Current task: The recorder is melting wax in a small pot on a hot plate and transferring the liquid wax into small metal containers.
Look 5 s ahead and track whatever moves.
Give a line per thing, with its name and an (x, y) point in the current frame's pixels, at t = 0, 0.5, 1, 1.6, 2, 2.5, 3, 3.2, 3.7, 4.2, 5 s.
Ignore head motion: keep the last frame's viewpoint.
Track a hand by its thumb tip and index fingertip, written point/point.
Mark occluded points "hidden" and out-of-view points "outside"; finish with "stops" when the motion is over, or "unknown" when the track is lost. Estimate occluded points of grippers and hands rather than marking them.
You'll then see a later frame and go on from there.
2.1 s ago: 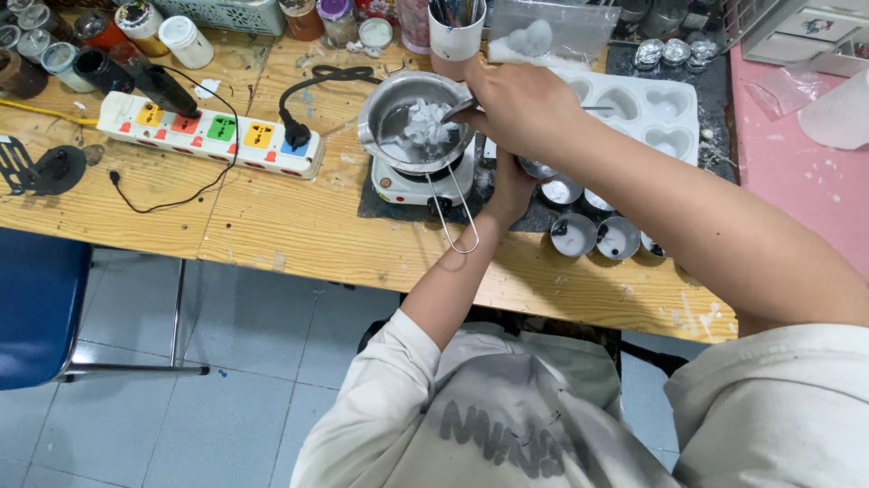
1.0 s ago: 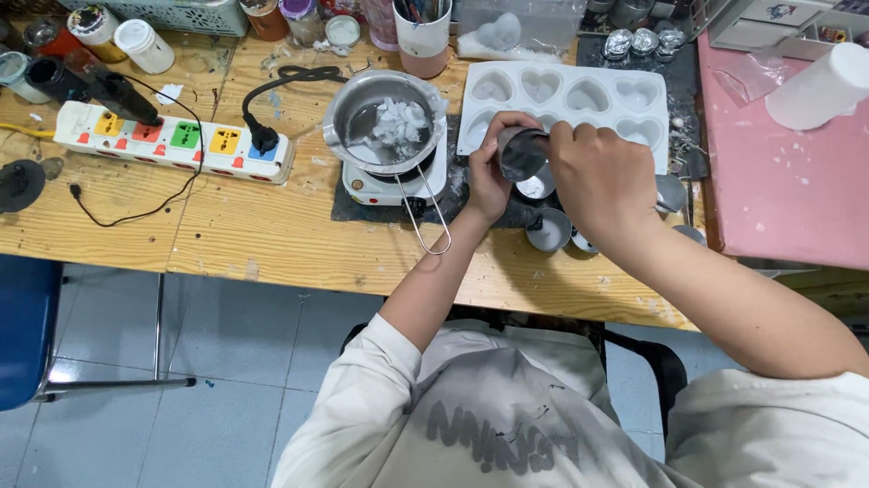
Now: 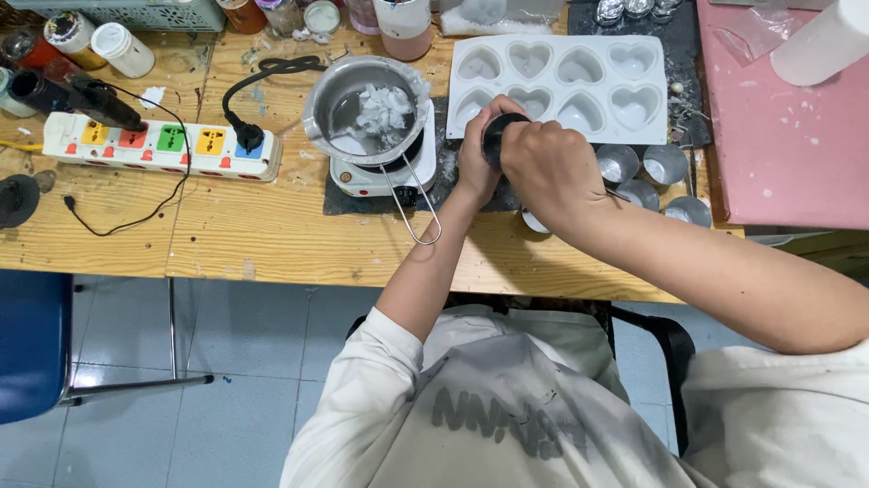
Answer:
metal spoon: (514, 138) (509, 148) (519, 137) (529, 125) (527, 127) (384, 95) (384, 93) (389, 95) (394, 92) (402, 81) (430, 46)
small metal cup: (502, 140) (510, 146) (517, 152) (523, 137) (515, 127) hidden hidden hidden hidden hidden (506, 137)
left hand: (486, 108)/(520, 122) (502, 110)/(528, 135) (504, 114)/(533, 138) (500, 107)/(525, 116) (479, 103)/(508, 104) (509, 132)/(514, 140) (491, 116)/(504, 136) (486, 114)/(501, 139) (513, 138)/(513, 138) (489, 115)/(502, 128) (479, 107)/(520, 108)
right hand: (528, 152)/(534, 150) (551, 152)/(551, 139) (558, 163)/(559, 154) (522, 141)/(533, 158) (527, 123)/(540, 158) (378, 126)/(385, 54) (389, 113)/(394, 78) (408, 104)/(409, 86) (397, 120)/(425, 93) (403, 105)/(405, 67) (442, 60)/(436, 32)

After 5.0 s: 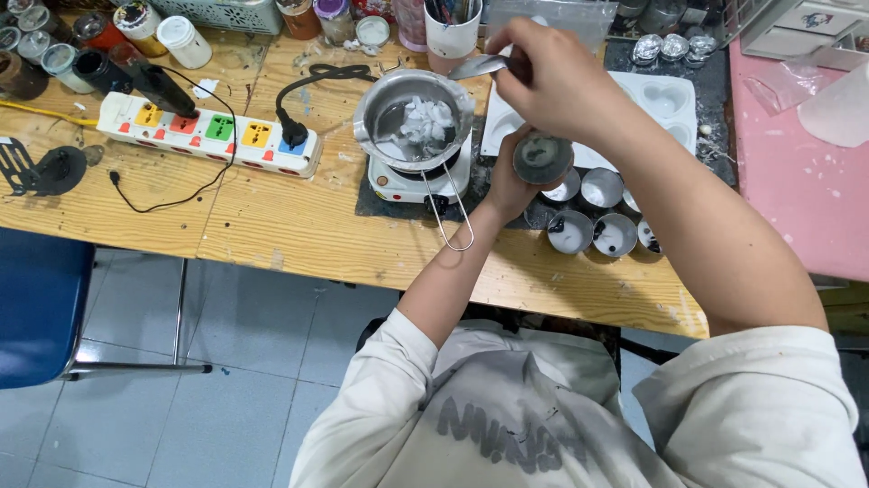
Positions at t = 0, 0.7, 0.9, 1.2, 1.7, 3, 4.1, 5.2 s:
metal spoon: (489, 64) (612, 156) (622, 157) (633, 155) (623, 162) (593, 152) (590, 124) (578, 136)
small metal cup: (542, 157) (567, 166) (586, 162) (589, 160) (582, 169) (521, 234) stops
left hand: (520, 127)/(559, 132) (548, 128)/(577, 139) (552, 150)/(561, 158) (532, 240)/(541, 218) (548, 234)/(543, 218) (527, 159)/(528, 158) (529, 152)/(528, 152) (419, 96)/(422, 102)
right hand: (499, 78)/(496, 52) (601, 165)/(617, 163) (609, 162)/(625, 166) (618, 157)/(631, 166) (607, 166)/(623, 174) (589, 179)/(601, 160) (598, 133)/(601, 122) (588, 148)/(588, 134)

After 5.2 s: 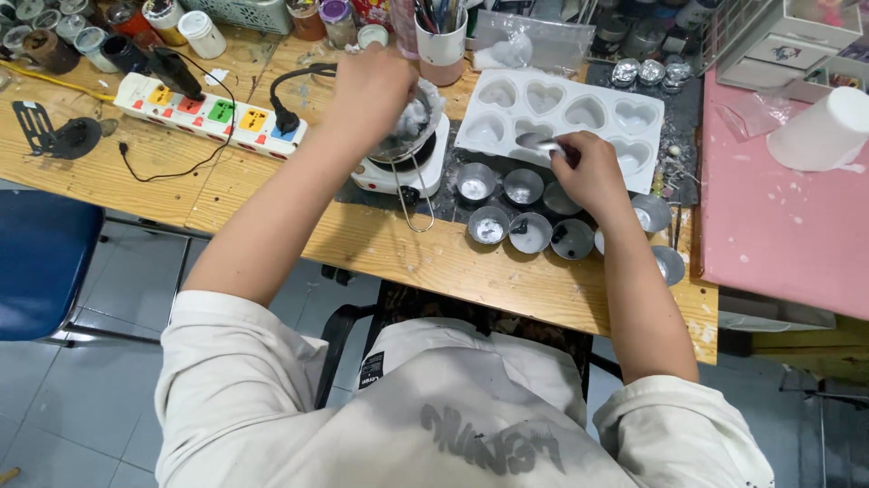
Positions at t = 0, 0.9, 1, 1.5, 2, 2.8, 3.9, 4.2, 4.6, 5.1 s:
metal spoon: (546, 144) (416, 110) (410, 106) (368, 131) (410, 112) (417, 124) (411, 145) (419, 140) (394, 135) (391, 140)
small steel pot with wire handle: (399, 119) (399, 119) (399, 119) (383, 134) (389, 133) (399, 129) stops
left hand: (397, 92)/(400, 97) (362, 123)/(340, 90) (335, 151)/(345, 172) (400, 212)/(421, 214) (386, 222)/(400, 217) (395, 227)/(405, 220) stops
right hand: (554, 155)/(556, 143) (469, 103)/(455, 106) (448, 92)/(438, 98) (375, 128)/(376, 123) (419, 91)/(422, 103) (452, 99)/(443, 113) (428, 127)/(430, 138) (454, 117)/(446, 130) (410, 143)/(405, 135) (403, 142)/(406, 140)

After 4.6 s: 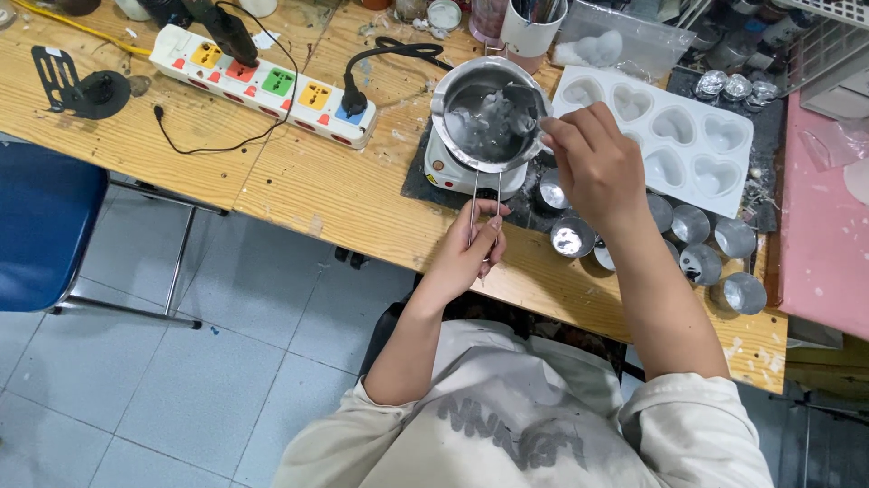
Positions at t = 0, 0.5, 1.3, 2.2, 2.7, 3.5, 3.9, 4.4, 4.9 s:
metal spoon: (531, 122) (525, 127) (522, 134) (535, 131) (553, 142) (540, 115) (549, 142) (536, 114) (535, 117)
small steel pot with wire handle: (490, 114) (491, 115) (491, 116) (495, 113) (511, 112) (498, 116) (505, 114) (495, 114) (495, 108)
right hand: (547, 133)/(547, 124) (539, 131)/(544, 129) (543, 120)/(542, 123) (565, 133)/(554, 133) (602, 121)/(581, 137) (568, 125)/(560, 122) (590, 125)/(573, 140) (558, 123)/(556, 119) (556, 120)/(560, 117)

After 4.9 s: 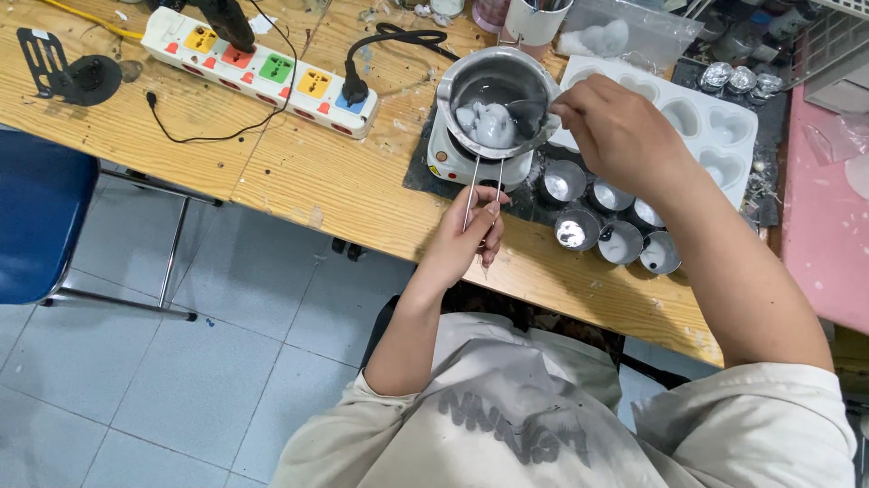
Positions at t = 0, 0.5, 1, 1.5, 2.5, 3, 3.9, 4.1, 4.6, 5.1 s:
metal spoon: (538, 111) (562, 95) (598, 120) (611, 145) (688, 153) (720, 153) (850, 206) (838, 204) (857, 194) (852, 202)
left hand: (496, 205)/(506, 202) (425, 185)/(470, 195) (503, 202)/(480, 192) (501, 208)/(458, 184) (468, 216)/(486, 223) (481, 220)/(497, 226) (555, 246)/(554, 252) (577, 254)/(572, 235) (601, 265)/(602, 215) (581, 254)/(613, 214)
right hand: (560, 114)/(563, 111) (574, 128)/(567, 117) (592, 147)/(583, 134) (579, 161)/(575, 147) (612, 156)/(612, 145) (639, 170)/(635, 154) (775, 219)/(771, 213) (773, 226)/(770, 220) (789, 224)/(777, 215) (786, 223)/(772, 211)

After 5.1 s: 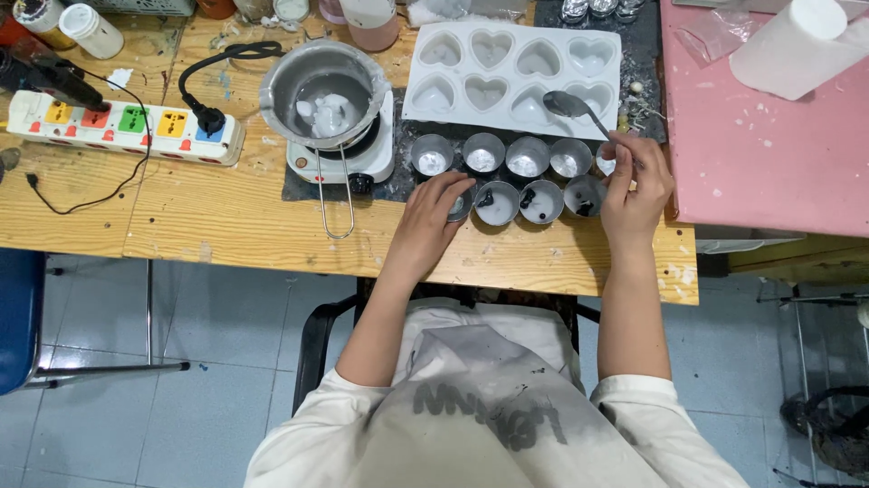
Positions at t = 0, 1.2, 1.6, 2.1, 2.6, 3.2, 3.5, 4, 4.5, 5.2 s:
metal spoon: (592, 118) (569, 143) (561, 93) (561, 93) (561, 93) (561, 93) (561, 93) (561, 93) (541, 79) (532, 53)
small metal cup with white wax: (496, 202) (530, 116) (526, 126) (513, 130) (515, 130) (522, 138) (523, 138) (522, 136) (504, 120) (485, 109)
small black scrap: (485, 198) (513, 106) (537, 99) (566, 91) (594, 82) hidden hidden hidden hidden hidden
left hand: (460, 227)/(471, 180) (533, 150)/(531, 82) (528, 167)/(529, 99) (523, 158)/(516, 95) (526, 160)/(520, 95) (533, 167)/(531, 104) (533, 168)/(532, 105) (531, 168)/(529, 102) (519, 144)/(504, 86) (506, 132)/(483, 79)
right hand: (624, 143)/(611, 135) (568, 155)/(576, 142) (515, 134)/(517, 116) (519, 133)/(529, 120) (608, 84)/(616, 75) (653, 103)/(655, 98) (616, 101)/(630, 99) (603, 95)/(608, 85) (543, 135)/(561, 134) (555, 112)/(561, 111)

